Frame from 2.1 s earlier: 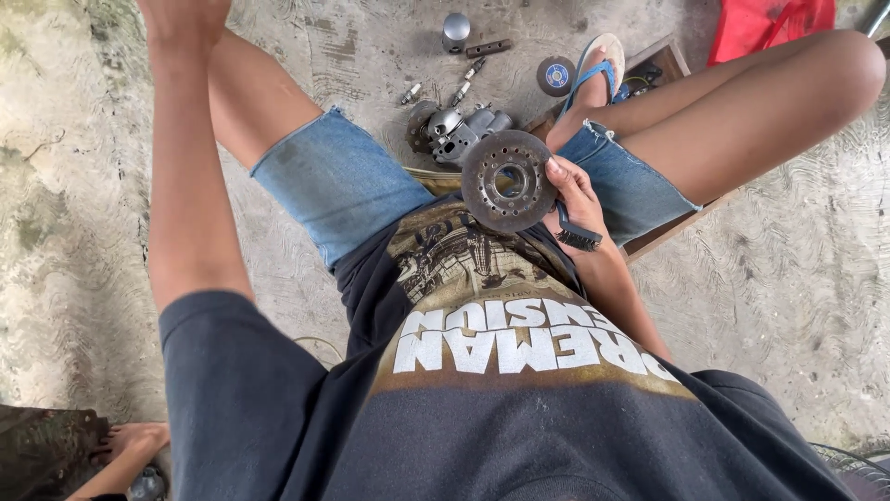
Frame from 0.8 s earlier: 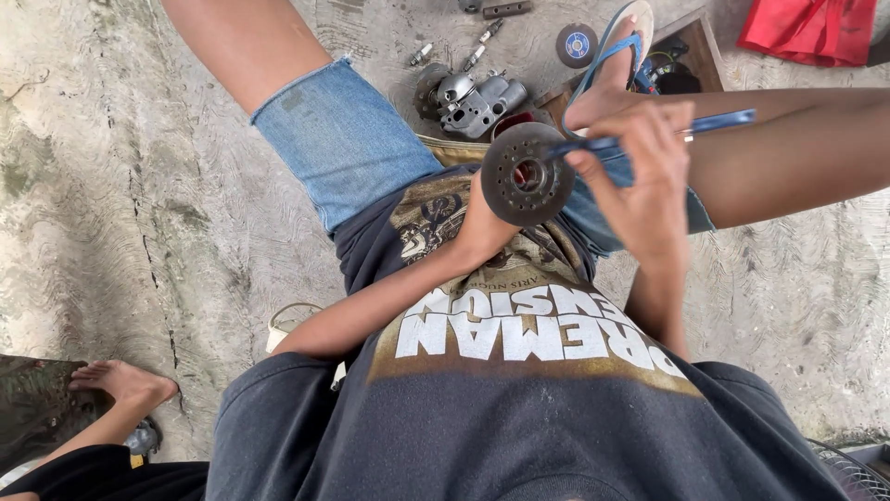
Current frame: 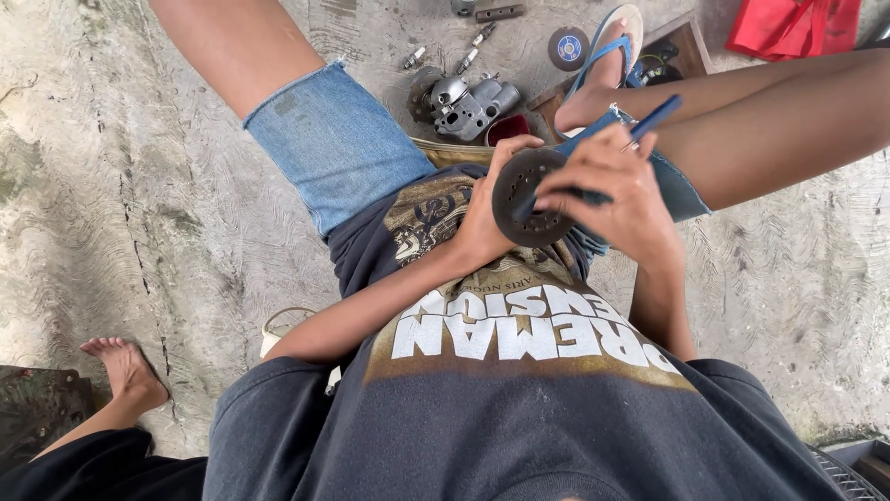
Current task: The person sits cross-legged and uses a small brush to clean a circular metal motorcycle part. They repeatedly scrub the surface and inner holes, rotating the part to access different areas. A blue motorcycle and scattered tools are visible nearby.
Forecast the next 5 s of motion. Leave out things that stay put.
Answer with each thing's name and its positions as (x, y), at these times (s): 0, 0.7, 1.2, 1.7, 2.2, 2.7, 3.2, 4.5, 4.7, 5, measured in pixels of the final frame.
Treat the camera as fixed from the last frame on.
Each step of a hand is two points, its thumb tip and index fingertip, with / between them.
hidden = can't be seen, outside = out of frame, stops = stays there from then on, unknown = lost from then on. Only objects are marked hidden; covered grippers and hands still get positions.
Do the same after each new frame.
round metal disc with center hole: (535, 198) (537, 195) (536, 195) (533, 196) (534, 190) (534, 192) (531, 190) (531, 191) (526, 187) (524, 183)
small blue-handled brush: (598, 156) (624, 137) (600, 145) (569, 167) (616, 135) (579, 149) (611, 131) (607, 145) stops
right hand: (540, 198)/(544, 190) (544, 182)/(547, 169) (530, 183)/(532, 173) (526, 204)/(529, 194) (547, 169)/(550, 160) (531, 198)/(532, 192) (544, 160)/(547, 158) (562, 182)/(565, 175) (562, 177)/(565, 169) (557, 182)/(558, 175)

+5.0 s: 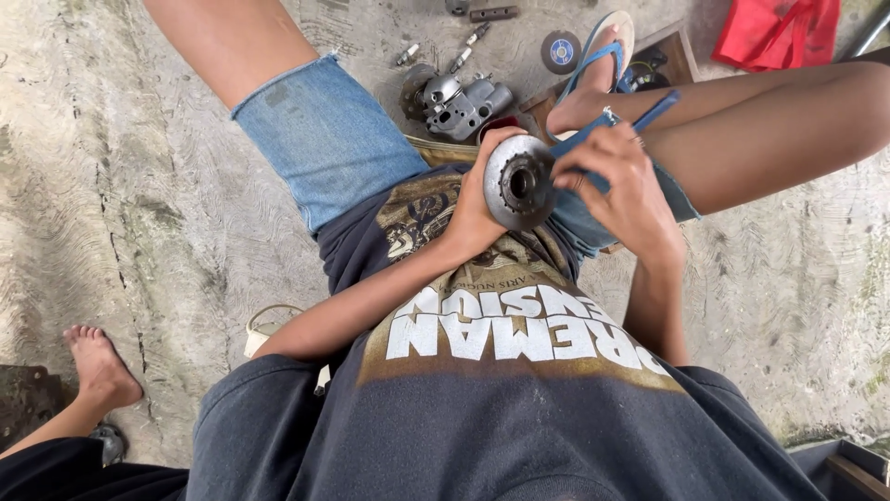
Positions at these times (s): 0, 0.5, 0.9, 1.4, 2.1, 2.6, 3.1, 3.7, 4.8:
small blue-handled brush: (609, 149) (615, 143) (596, 169) (607, 166) (588, 168) (592, 167) (592, 175) (602, 167) (594, 154)
right hand: (555, 182)/(555, 175) (562, 178)/(563, 173) (554, 202)/(557, 197) (549, 194)/(551, 188) (536, 203)/(538, 201) (549, 195)/(550, 188) (552, 207)/(552, 202) (563, 194)/(566, 186) (547, 183)/(548, 177)

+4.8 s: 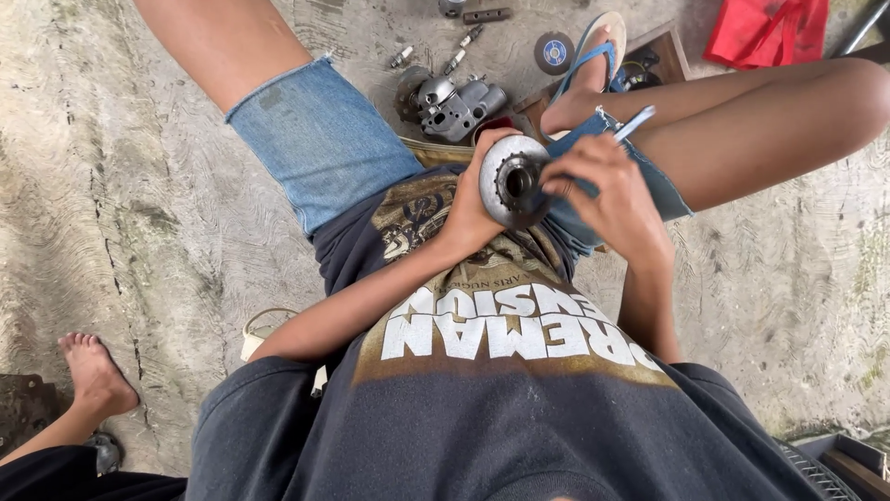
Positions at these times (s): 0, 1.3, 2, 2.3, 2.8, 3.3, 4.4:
small blue-handled brush: (585, 160) (576, 144) (575, 164) (587, 169) (603, 144) (586, 154) (587, 187)
right hand: (541, 189)/(542, 182) (513, 177)/(515, 171) (517, 196)/(518, 190) (518, 188)/(519, 183) (534, 167)/(541, 162) (528, 176)/(532, 171) (538, 203)/(542, 202)

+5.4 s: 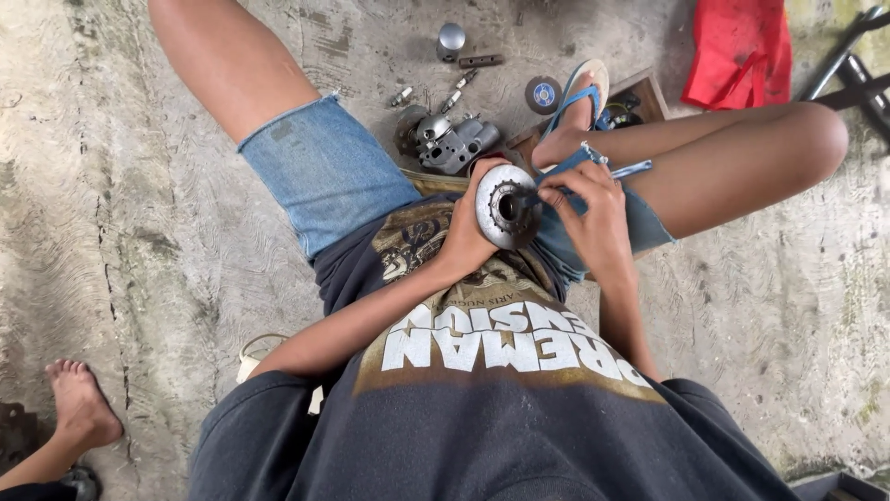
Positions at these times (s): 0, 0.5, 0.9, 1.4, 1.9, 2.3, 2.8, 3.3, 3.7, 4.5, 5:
small blue-handled brush: (581, 185) (555, 208) (580, 189) (583, 192) (570, 203) (567, 207) (581, 199) (585, 187) (558, 210) (572, 197) (584, 193)
right hand: (535, 197)/(535, 195) (516, 229)/(516, 224) (521, 216)/(521, 215) (532, 216)/(534, 212) (531, 215)/(531, 210) (525, 219)/(526, 214) (534, 216)/(535, 211) (534, 203)/(536, 198) (528, 221)/(527, 216) (523, 216)/(527, 213) (531, 213)/(533, 210)

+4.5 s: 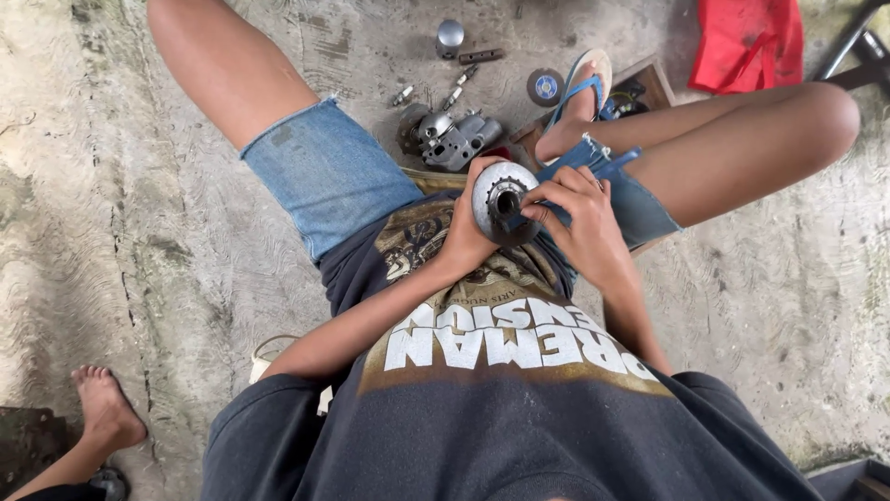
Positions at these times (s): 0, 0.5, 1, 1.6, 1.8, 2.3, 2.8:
small blue-handled brush: (573, 188) (585, 184) (579, 177) (590, 172) (584, 176) (558, 185) (561, 184)
right hand: (523, 209)/(528, 206) (531, 205)/(533, 203) (531, 201)/(532, 198) (534, 195)/(535, 193) (534, 192)/(536, 189) (518, 193)/(521, 192) (512, 204)/(516, 203)

